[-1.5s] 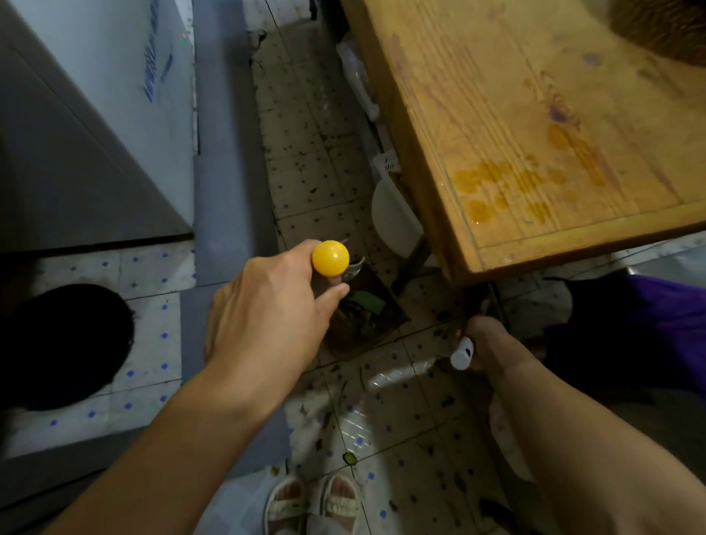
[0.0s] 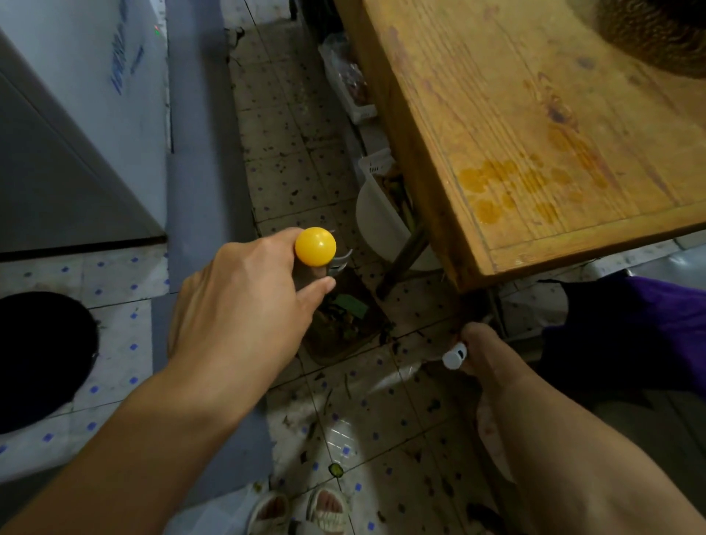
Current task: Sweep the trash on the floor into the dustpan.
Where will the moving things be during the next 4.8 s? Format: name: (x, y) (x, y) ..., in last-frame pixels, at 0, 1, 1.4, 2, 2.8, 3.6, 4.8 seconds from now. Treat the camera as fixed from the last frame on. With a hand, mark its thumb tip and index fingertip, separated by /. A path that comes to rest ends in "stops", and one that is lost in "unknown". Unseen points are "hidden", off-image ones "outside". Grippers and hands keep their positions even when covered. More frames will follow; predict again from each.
dustpan with yellow-tipped handle: (340, 317) (284, 433) (287, 498) outside outside outside hidden
broom with grey handle: (474, 336) (400, 421) (440, 393) outside outside (359, 418) outside
left hand: (336, 272)/(313, 276) (283, 330)/(225, 340) (263, 404)/(223, 384) outside outside outside unknown
right hand: (461, 333)/(458, 339) (406, 442)/(398, 463) (442, 408)/(433, 425) outside outside (368, 437)/(363, 444) outside

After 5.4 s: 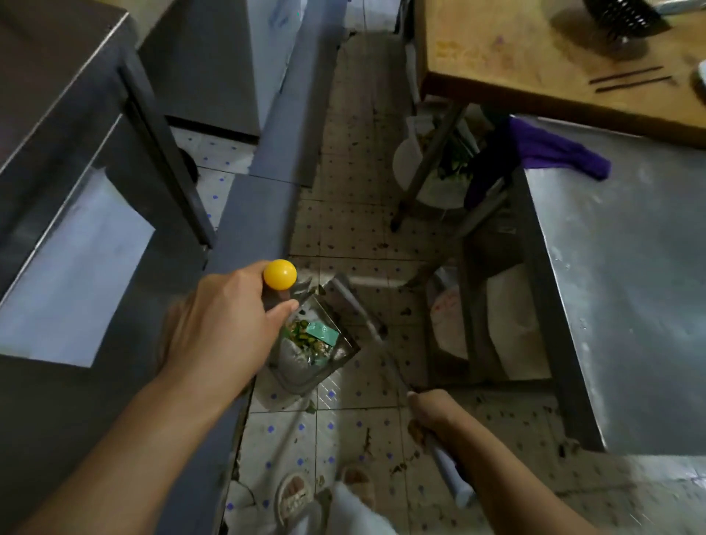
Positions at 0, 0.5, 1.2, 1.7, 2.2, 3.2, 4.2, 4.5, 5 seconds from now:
dustpan with yellow-tipped handle: (311, 344) (363, 362) (375, 466) (346, 450) (353, 402) outside outside outside outside
broom with grey handle: (395, 370) (428, 404) (458, 455) (418, 433) (382, 310) outside (461, 473) (466, 490) (452, 498)
left hand: (299, 293)/(280, 278) (349, 317)/(329, 302) (350, 411)/(328, 382) (320, 394)/(298, 365) (321, 368)/(304, 388) outside outside outside outside
right hand: (411, 394)/(412, 414) (434, 428)/(426, 440) (463, 474)/(463, 491) (433, 463)/(436, 474) (389, 327)/(385, 327) outside (492, 500)/(487, 492) (507, 514)/(504, 509) (494, 514)/(488, 513)

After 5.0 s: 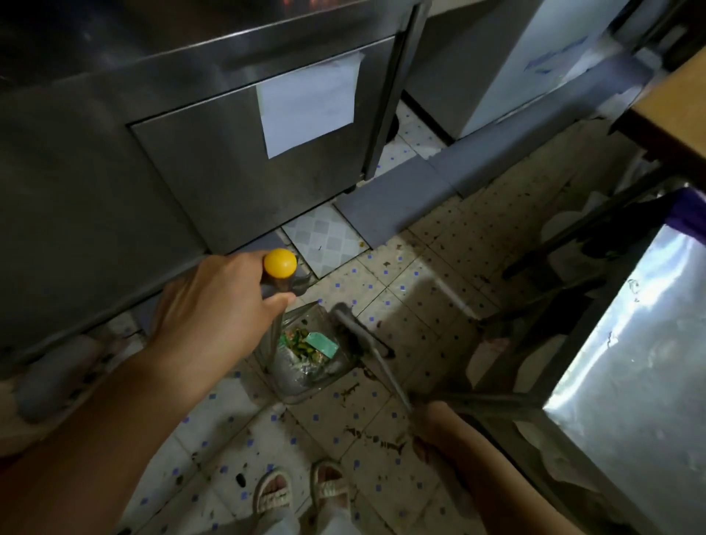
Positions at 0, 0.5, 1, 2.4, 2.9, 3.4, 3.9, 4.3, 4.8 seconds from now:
dustpan with yellow-tipped handle: (308, 353) (315, 298) (294, 345) (299, 426) outside outside outside outside outside
broom with grey handle: (393, 382) (397, 273) (366, 332) (374, 331) (345, 358) (308, 392) (296, 439) outside (419, 508)
left hand: (296, 287)/(271, 286) (292, 253)/(261, 265) (265, 298)/(230, 317) (262, 393)/(236, 433) outside outside outside outside outside
right hand: (412, 413)/(408, 419) (400, 291)/(404, 296) (377, 360)/(378, 364) (382, 353)/(388, 354) unknown

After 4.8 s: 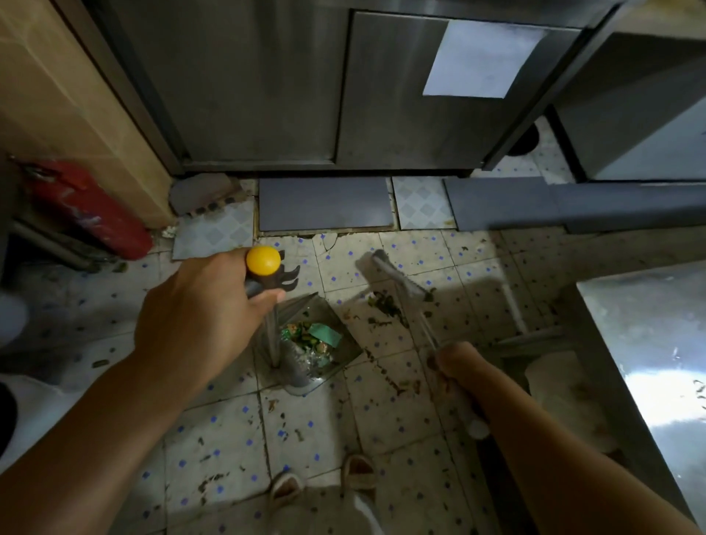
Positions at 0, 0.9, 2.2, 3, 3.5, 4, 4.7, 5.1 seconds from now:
dustpan with yellow-tipped handle: (310, 344) (297, 381) (366, 363) (358, 355) (355, 379) (376, 384) (378, 463) (327, 515)
broom with grey handle: (428, 332) (395, 395) (432, 357) (439, 359) (436, 378) (444, 370) (461, 389) (405, 421)
left hand: (286, 287)/(252, 295) (298, 313)/(275, 314) (369, 306)/(347, 309) (364, 308)/(348, 308) (363, 319)/(340, 323) (372, 323)/(351, 334) (347, 412)/(325, 416) (297, 455)/(270, 453)
right hand: (435, 356)/(439, 364) (407, 426)/(402, 437) (442, 363)/(433, 375) (433, 383)/(424, 388) (441, 407)/(431, 419) (446, 412)/(441, 416) (467, 425)/(465, 433) (405, 464)/(409, 458)

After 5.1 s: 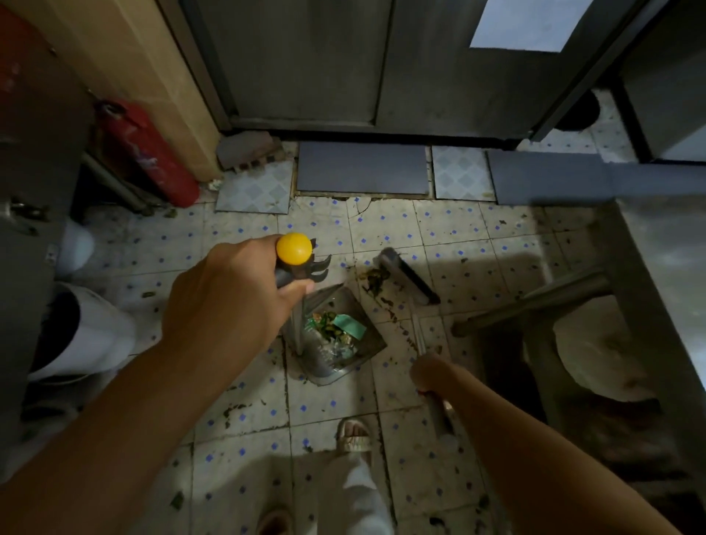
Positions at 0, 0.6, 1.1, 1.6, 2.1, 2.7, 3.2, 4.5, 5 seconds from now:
dustpan with yellow-tipped handle: (334, 336) (222, 493) outside outside outside outside outside outside outside
broom with grey handle: (420, 340) (399, 434) (472, 505) outside outside outside outside outside outside
left hand: (312, 281)/(288, 273) (246, 394)/(199, 405) (335, 463)/(315, 479) outside outside outside outside outside outside
right hand: (416, 376)/(421, 376) (416, 486)/(413, 513) outside outside outside outside outside outside outside

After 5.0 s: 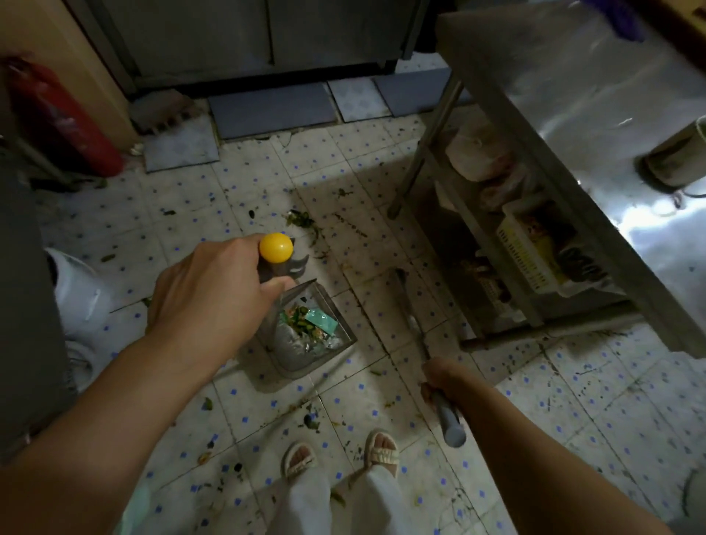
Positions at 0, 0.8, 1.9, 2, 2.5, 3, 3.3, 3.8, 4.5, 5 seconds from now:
dustpan with yellow-tipped handle: (307, 330) (270, 238) (324, 96) (324, 94) (322, 109) (340, 85) (336, 69) (328, 45) (332, 31) (331, 34)
broom with grey handle: (422, 345) (372, 257) (373, 161) (366, 166) (371, 155) (396, 121) (387, 114) (378, 101) (368, 102) (367, 82)
left hand: (293, 272)/(268, 278) (249, 183)/(225, 178) (307, 88)/(295, 77) (307, 83)/(295, 75) (300, 79)/(287, 75) (325, 55)/(314, 50) (329, 35)/(318, 30) (326, 2)/outside outside outside
right hand: (428, 369)/(427, 379) (388, 278)/(386, 281) (379, 171)/(382, 180) (379, 179)/(380, 186) (389, 165)/(391, 175) (409, 143)/(412, 142) (398, 133)/(401, 137) (384, 124)/(384, 124) (374, 115)/(372, 124) (378, 97)/(376, 100)

